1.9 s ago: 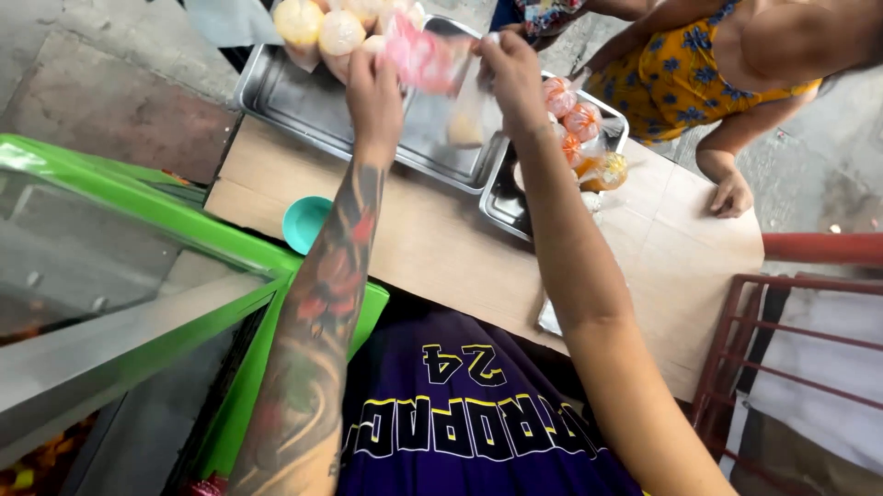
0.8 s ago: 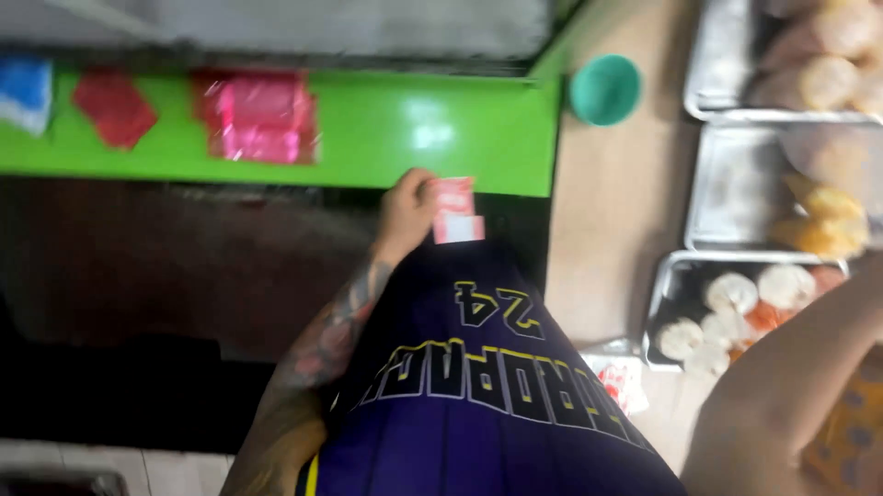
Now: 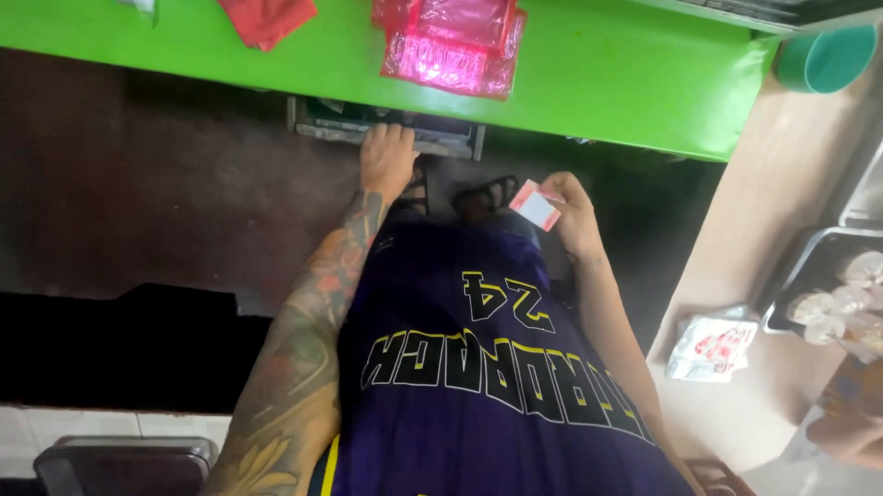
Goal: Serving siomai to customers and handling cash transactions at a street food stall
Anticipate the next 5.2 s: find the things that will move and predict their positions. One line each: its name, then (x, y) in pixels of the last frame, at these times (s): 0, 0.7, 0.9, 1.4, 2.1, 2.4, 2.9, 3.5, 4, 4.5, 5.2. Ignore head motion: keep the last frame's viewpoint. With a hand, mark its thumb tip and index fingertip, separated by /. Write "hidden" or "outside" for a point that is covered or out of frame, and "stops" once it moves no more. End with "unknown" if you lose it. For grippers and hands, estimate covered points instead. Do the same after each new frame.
pink banknote: (535, 204) (500, 222) (499, 226) (449, 202) (439, 196) (435, 192) (429, 178) (436, 172) (434, 169) stops
wooden cash drawer: (385, 130) (384, 152) stops
left hand: (416, 160)/(407, 146) (372, 164)/(373, 159) (368, 157)/(368, 160) (375, 151)/(377, 155) (372, 152)/(372, 158) (369, 154)/(368, 158) (374, 159)/(372, 164) (378, 152)/(371, 158) (383, 151)/(376, 157) (382, 159)/(379, 162) (380, 145)/(378, 150)
right hand: (542, 205)/(540, 193) (524, 220)/(519, 212) (518, 224)/(515, 214) (452, 186)/(435, 175) (432, 165)/(430, 152) (430, 166)/(434, 160) (441, 164)/(434, 154) (451, 165)/(445, 156) (448, 163)/(446, 152) stops

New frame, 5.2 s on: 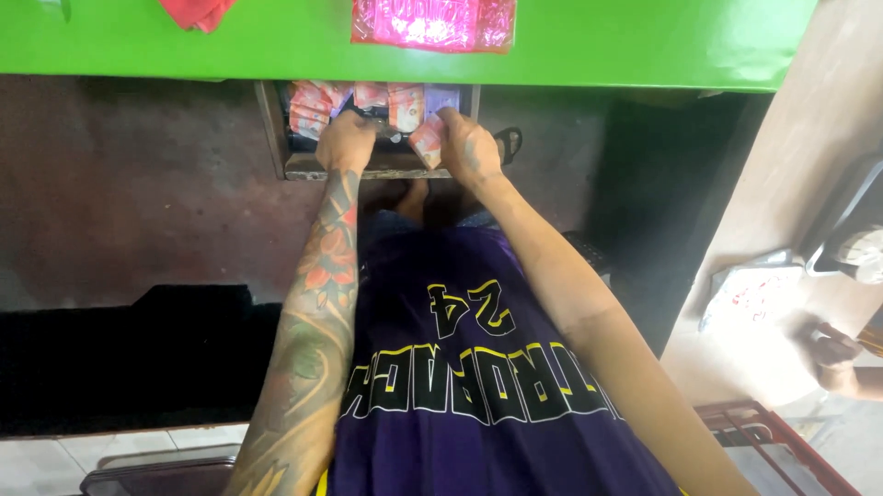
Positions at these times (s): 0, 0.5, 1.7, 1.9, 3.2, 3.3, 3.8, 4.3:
wooden cash drawer: (368, 131) (368, 131) (375, 94) hidden hidden hidden hidden hidden
handful of coins: (367, 124) (422, 141) (688, 207) (882, 230) outside outside outside hidden
left hand: (368, 121)/(366, 125) (412, 149)/(416, 132) (356, 103)/(352, 100) (403, 112)/(404, 110) (781, 45)/(755, 32) (784, 46)/(758, 33) (785, 56)/(760, 41) (777, 66)/(758, 49)
right hand: (443, 129)/(440, 121) (428, 100)/(393, 119) (706, 186)/(708, 176) outside outside outside outside outside

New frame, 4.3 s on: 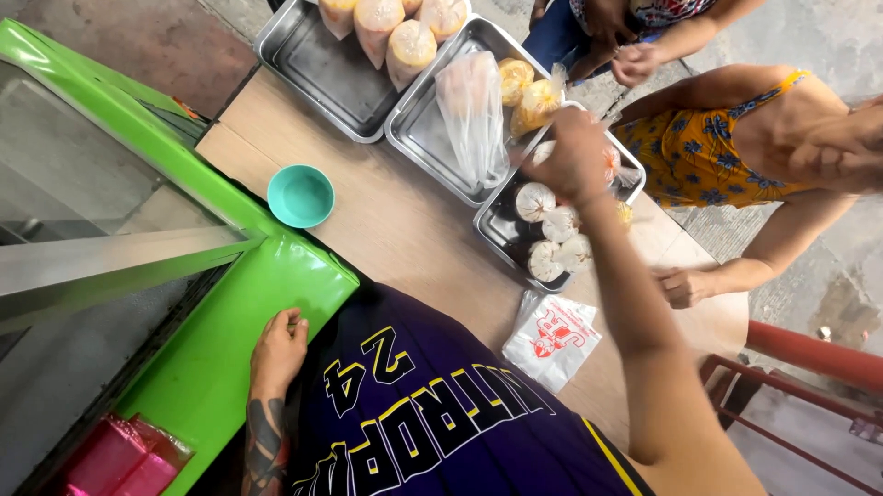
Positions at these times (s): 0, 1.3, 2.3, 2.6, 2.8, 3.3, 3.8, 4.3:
translucent plastic bag with yellow food: (470, 114) (687, 68) (617, 51) (617, 51) (617, 51) (617, 51) hidden hidden
translucent plastic carrier bag: hidden hidden outside outside outside (343, 180) (383, 393) (451, 439)
left hand: (303, 324)/(297, 313) (307, 320)/(303, 311) outside outside outside (333, 253)/(325, 238) (377, 378)/(375, 378) (446, 432)/(440, 429)
right hand: (519, 151)/(553, 120) outside/(768, 2) (642, 81)/(640, 75) (529, 43)/(525, 41) outside (363, 107)/(355, 101) (404, 354)/(390, 339) (464, 431)/(482, 416)

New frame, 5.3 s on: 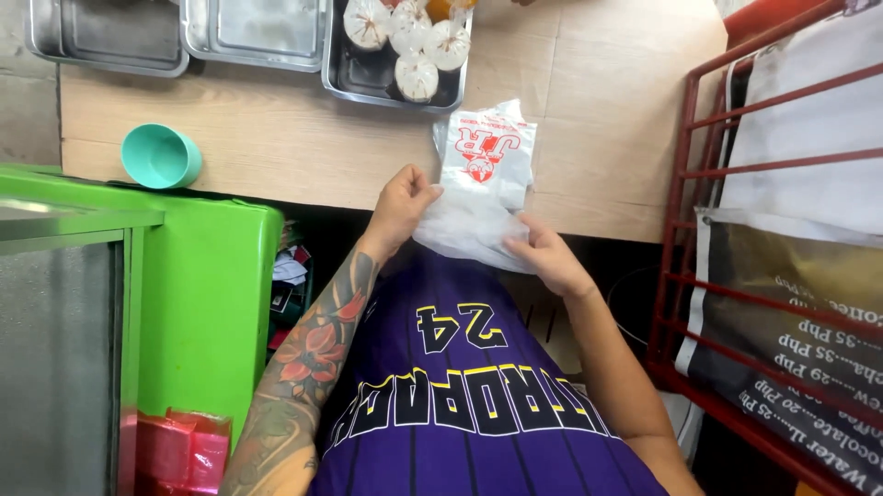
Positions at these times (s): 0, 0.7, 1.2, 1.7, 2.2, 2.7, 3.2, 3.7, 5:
translucent plastic carrier bag: (472, 227) (485, 199) (476, 202) (442, 204) (450, 189) (439, 184) (504, 179) (513, 126) (384, 169)
tied packet of orange food: (448, 7) (448, 7) (448, 7) (448, 7) (448, 7) (448, 7) outside outside (385, 165)
left hand: (437, 188)/(424, 193) (450, 186)/(454, 160) (433, 196)/(432, 188) (407, 199)/(407, 172) (412, 188)/(413, 159) (411, 161)/(403, 148) (474, 7)/outside outside (341, 174)/(340, 179)
right hand: (507, 237)/(503, 219) (499, 214)/(500, 198) (511, 200)/(510, 191) (469, 216)/(471, 210) (481, 180)/(479, 173) (486, 181)/(475, 188) (558, 203)/(547, 208) (566, 146)/(556, 146) (450, 138)/(444, 139)

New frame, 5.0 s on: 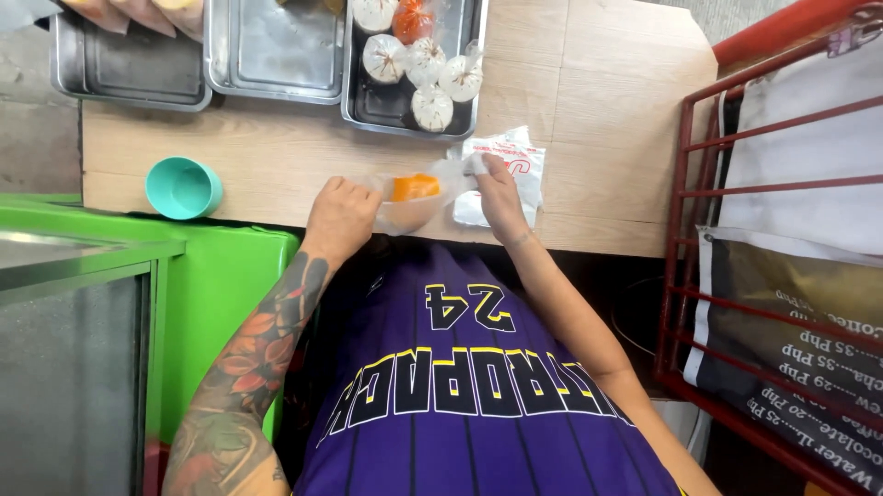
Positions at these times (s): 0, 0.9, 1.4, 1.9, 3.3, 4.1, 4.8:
translucent plastic carrier bag: (417, 196) (491, 163) (536, 63) hidden (528, 37) stops
tied packet of orange food: (414, 190) (483, 173) (531, 76) hidden (511, 52) stops
stack of white bags with red print: (508, 176) (508, 176) (508, 176) (508, 176) (201, 328) (224, 310) (212, 302)
left hand: (372, 200)/(371, 204) (449, 177)/(447, 152) (384, 220)/(383, 207) (417, 213)/(412, 205) (273, 319)/(209, 329) (281, 323)/(247, 313) (275, 316)/(243, 309)
right hand: (475, 163)/(468, 164) (520, 127)/(519, 129) (557, 22)/(571, 32) unknown

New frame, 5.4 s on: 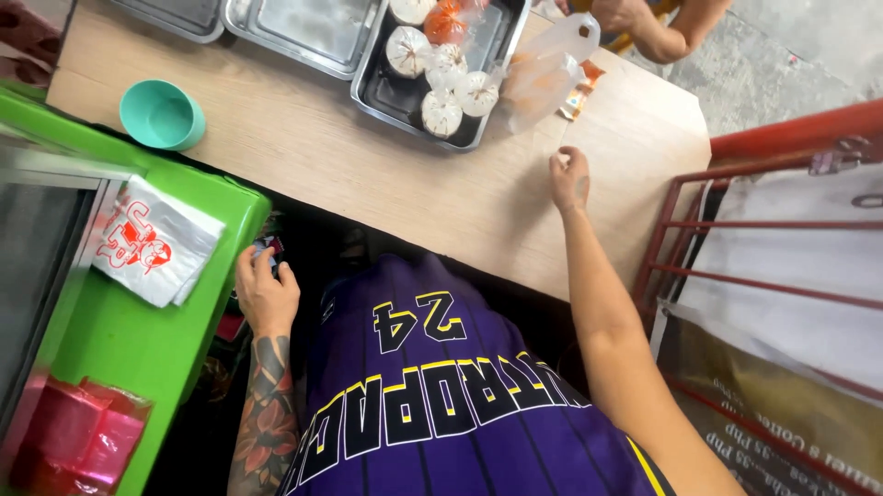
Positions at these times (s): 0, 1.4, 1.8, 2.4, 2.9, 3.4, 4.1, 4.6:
wooden cash drawer: hidden hidden hidden hidden hidden hidden (143, 424) (158, 478)
folded orange banknote: (581, 90) hidden hidden hidden hidden (554, 139) (349, 318) (247, 414)
left hand: (284, 263)/(271, 248) (302, 292)/(303, 284) (289, 287)/(290, 278) (300, 269)/(298, 258) (305, 269)/(301, 260) (304, 339)/(298, 332) (179, 429)/(147, 428) (183, 476)/(162, 480)
right hand: (554, 157)/(562, 149) (526, 166)/(536, 170) (543, 159)/(542, 163) (528, 182)/(533, 178) (555, 161)/(554, 157) (547, 137)/(555, 140) (335, 305)/(336, 308) (248, 429)/(248, 425)

